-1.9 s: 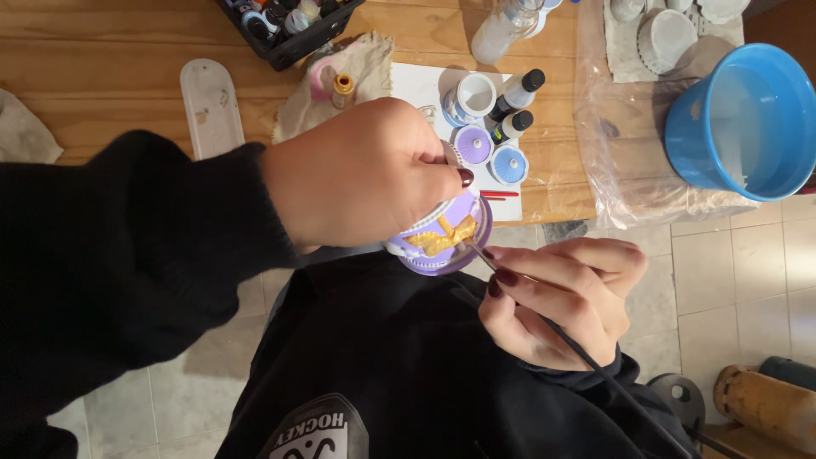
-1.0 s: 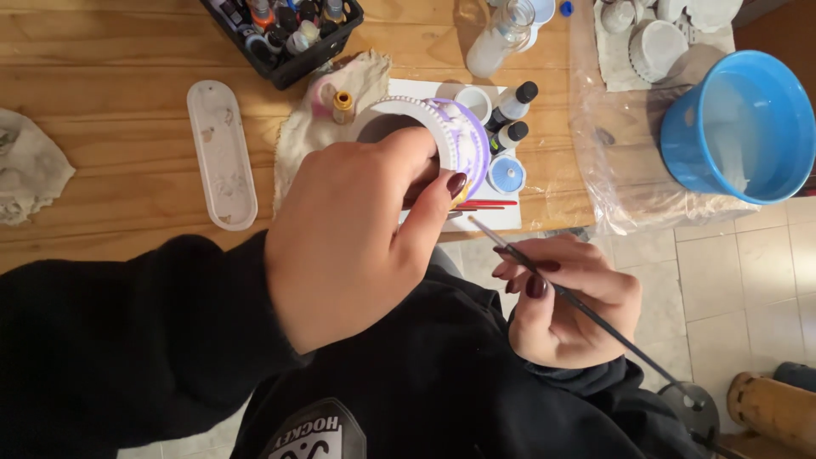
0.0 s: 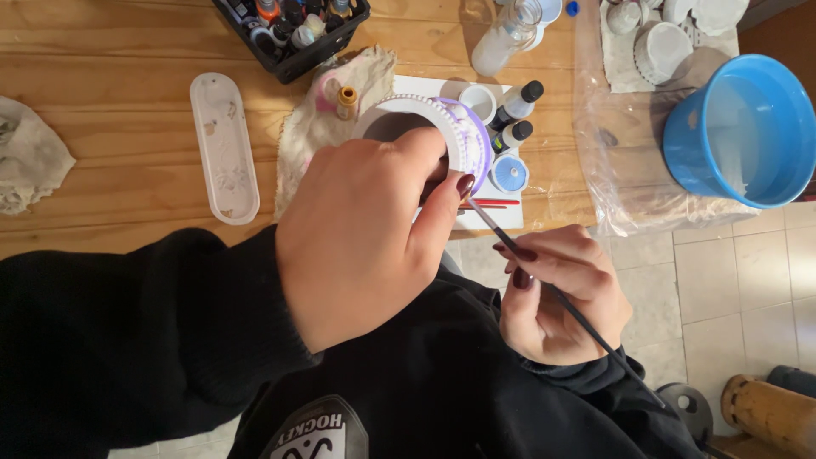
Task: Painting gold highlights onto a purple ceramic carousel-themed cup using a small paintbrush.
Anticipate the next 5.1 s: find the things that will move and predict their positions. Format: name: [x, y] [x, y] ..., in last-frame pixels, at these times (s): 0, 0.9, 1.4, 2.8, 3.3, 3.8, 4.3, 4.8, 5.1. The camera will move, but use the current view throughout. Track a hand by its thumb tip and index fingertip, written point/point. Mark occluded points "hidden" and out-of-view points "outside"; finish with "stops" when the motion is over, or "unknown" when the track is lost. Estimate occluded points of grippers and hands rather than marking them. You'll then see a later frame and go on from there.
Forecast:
purple ceramic carousel cup: [439, 143] [438, 145] [452, 164] [451, 161] [449, 160] stops
thin black paintbrush: [566, 301] [557, 308] [606, 311] [559, 292] [560, 293] [551, 307] [553, 300] [552, 299] [539, 305]
left hand: [459, 184]/[431, 185] [454, 175]/[424, 181] [426, 150]/[400, 196] [410, 159]/[433, 159] [404, 155]/[423, 167] [402, 158]/[428, 155] [401, 153]/[417, 169] [395, 149]/[406, 172] [393, 153]/[404, 177]
right hand: [520, 259]/[535, 256] [506, 265]/[520, 260] [578, 283]/[589, 274] [513, 255]/[534, 263] [517, 253]/[534, 262] [508, 267]/[528, 277] [511, 265]/[532, 272] [512, 261]/[531, 271] [499, 265]/[514, 274]

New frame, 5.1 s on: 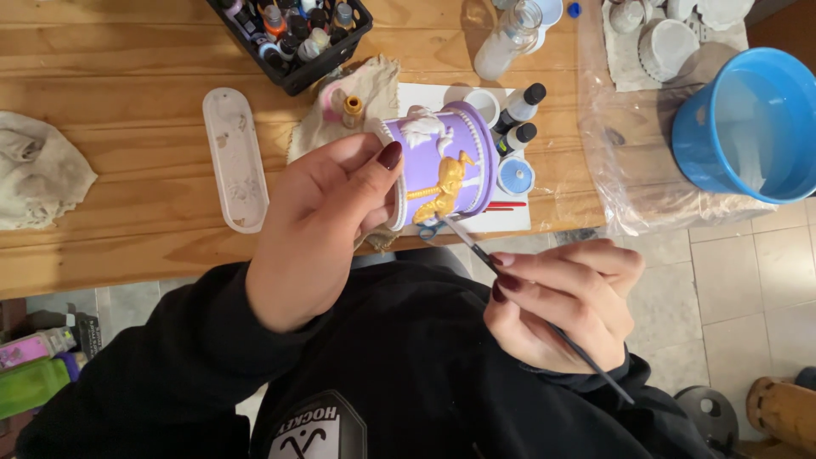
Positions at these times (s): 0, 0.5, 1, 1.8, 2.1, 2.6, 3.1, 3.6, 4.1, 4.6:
purple ceramic carousel cup: [439, 164] [440, 162] [441, 159] [439, 157] [439, 158] [438, 155] [438, 152] [433, 148] [334, 136] [294, 96]
thin black paintbrush: [537, 309] [531, 310] [530, 306] [524, 305] [528, 309] [541, 299] [534, 299] [673, 267] [532, 147] [391, 141]
left hand: [388, 161]/[401, 184] [388, 159]/[409, 175] [390, 158]/[419, 160] [384, 160]/[412, 160] [386, 159]/[410, 168] [383, 158]/[412, 154] [380, 144]/[409, 153] [354, 149]/[375, 149] [283, 178]/[297, 144] [269, 130]/[280, 125]
right hand: [497, 269]/[511, 278] [493, 272]/[509, 282] [490, 268]/[510, 279] [482, 268]/[498, 278] [492, 271]/[502, 279] [500, 260]/[518, 266] [500, 264]/[515, 269] [670, 271]/[670, 248] [502, 160]/[504, 148] [380, 148]/[380, 139]

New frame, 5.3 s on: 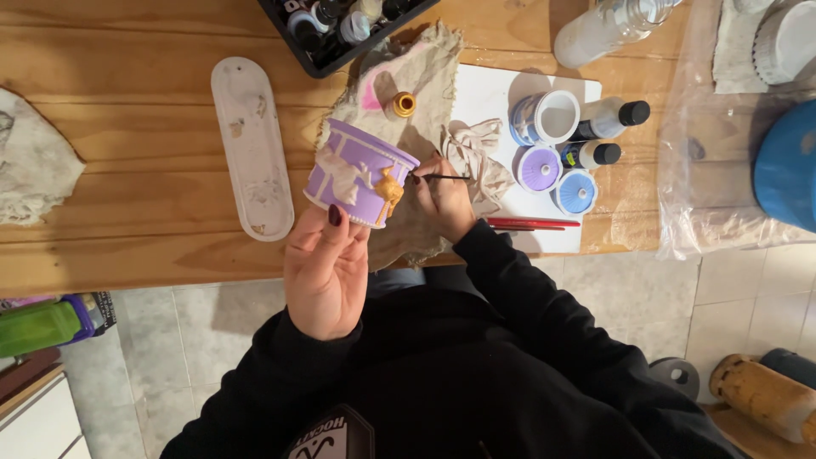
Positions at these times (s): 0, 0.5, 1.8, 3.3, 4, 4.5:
purple ceramic carousel cup: [360, 175] [381, 180] [637, 421] [628, 410] [624, 415] [617, 399]
thin black paintbrush: [439, 176] [507, 153] outside outside outside outside
left hand: [336, 218]/[343, 219] [337, 227]/[359, 194] outside/[571, 388] outside/[561, 379] outside/[567, 379] outside/[553, 370]
right hand: [419, 180]/[420, 171] [497, 162]/[494, 147] outside outside outside outside

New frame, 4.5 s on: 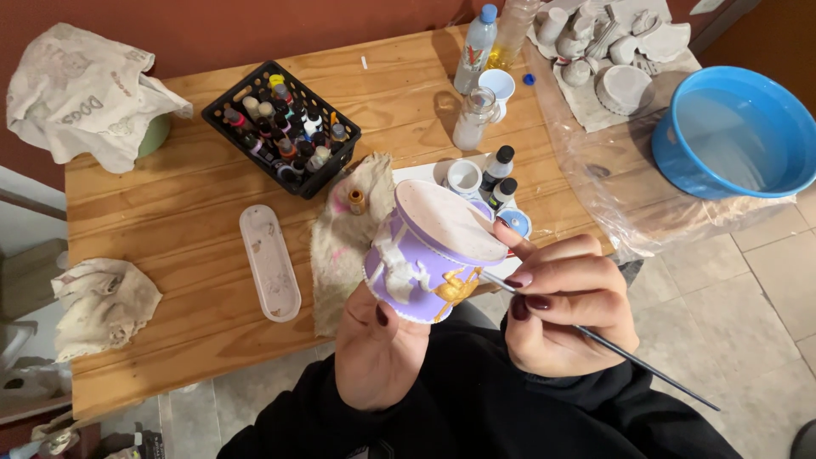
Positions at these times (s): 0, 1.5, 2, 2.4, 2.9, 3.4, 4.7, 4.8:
purple ceramic carousel cup: [433, 250] [427, 244] [457, 298] [455, 269] [443, 275] [434, 271] [434, 277] [431, 277]
thin black paintbrush: [598, 339] [609, 229] [482, 221] [533, 224] [665, 261] [553, 255] [555, 262] [577, 263]
left hand: [385, 308]/[411, 255] [401, 291]/[414, 233] [401, 304]/[432, 274] [454, 325]/[420, 217] [442, 318]/[413, 237] [439, 303]/[406, 230] [438, 308]/[408, 235] [437, 309]/[403, 236]
right hand: [511, 297]/[543, 299] [584, 228]/[574, 181] [490, 321]/[438, 208] [469, 303]/[507, 193] [682, 277]/[624, 286] [552, 263]/[540, 265] [537, 277]/[542, 267] [561, 277]/[562, 265]

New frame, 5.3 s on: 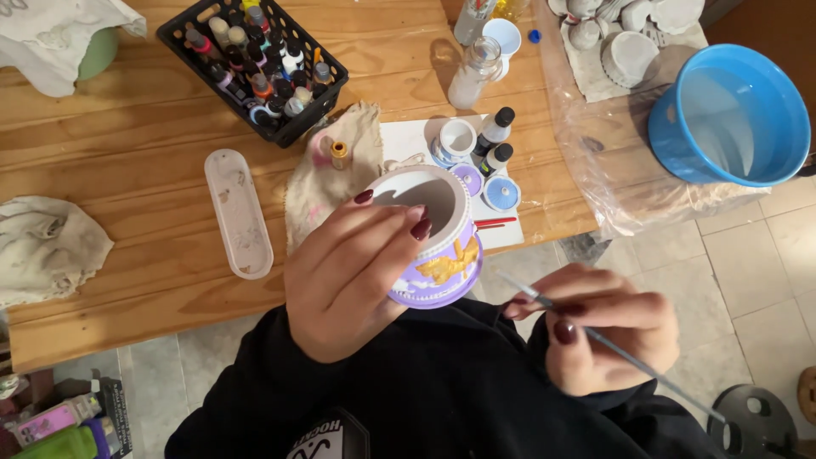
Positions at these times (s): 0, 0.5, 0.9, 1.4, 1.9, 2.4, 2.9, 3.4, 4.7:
purple ceramic carousel cup: [427, 238] [426, 237] [429, 239] [432, 239] [428, 230] [431, 249] [427, 254] [418, 253] [418, 254]
thin black paintbrush: [609, 344] [576, 353] [581, 355] [581, 352] [587, 355] [604, 329] [594, 253] [605, 274] [604, 276]
left hand: [420, 248]/[414, 232] [410, 258]/[416, 236] [413, 256]/[416, 235] [416, 254]/[414, 231] [429, 252]/[423, 241] [425, 285]/[399, 212] [422, 296]/[403, 220] [413, 288]/[400, 220] [414, 288]/[406, 223]
right hand: [574, 313]/[596, 301] [522, 314]/[518, 300] [518, 312]/[514, 298] [530, 309]/[523, 292] [532, 302]/[527, 288] [562, 310]/[559, 286] [527, 270]/[544, 253] [512, 278]/[543, 266] [510, 281]/[539, 268]

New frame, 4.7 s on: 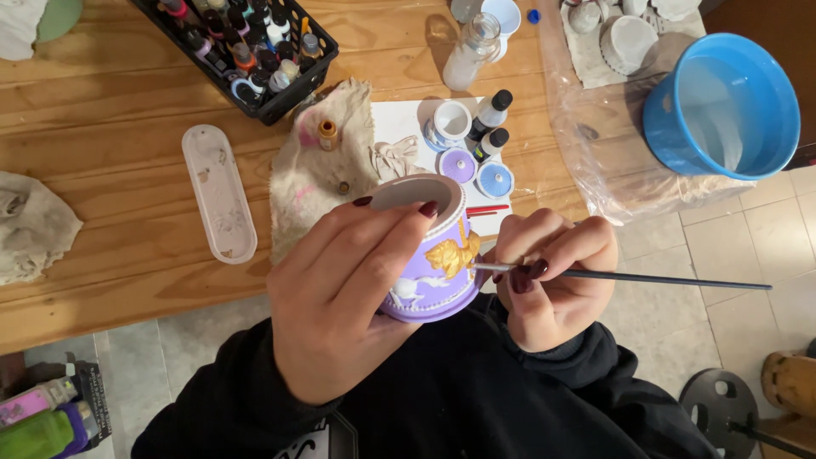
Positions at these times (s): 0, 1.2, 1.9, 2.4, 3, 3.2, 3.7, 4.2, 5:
purple ceramic carousel cup: [427, 250] [423, 251] [424, 249] [426, 249] [429, 244] [426, 242] [428, 241] [332, 212] [280, 178]
thin black paintbrush: [620, 277] [617, 277] [619, 277] [620, 273] [627, 298] [629, 345] [613, 358] [562, 164] [372, 170]
left hand: [419, 284]/[417, 218] [417, 287]/[409, 218] [422, 282]/[416, 222] [421, 283]/[419, 220] [439, 282]/[398, 205] [441, 281]/[398, 209] [439, 284]/[399, 221] [353, 258]/[290, 192] [300, 207]/[252, 156]
right hand: [520, 279]/[549, 265] [516, 285]/[542, 270] [520, 290]/[543, 273] [519, 293]/[544, 272] [548, 291]/[583, 277] [572, 335]/[604, 313] [522, 307]/[554, 307] [512, 158]/[512, 149] [360, 178]/[356, 175]

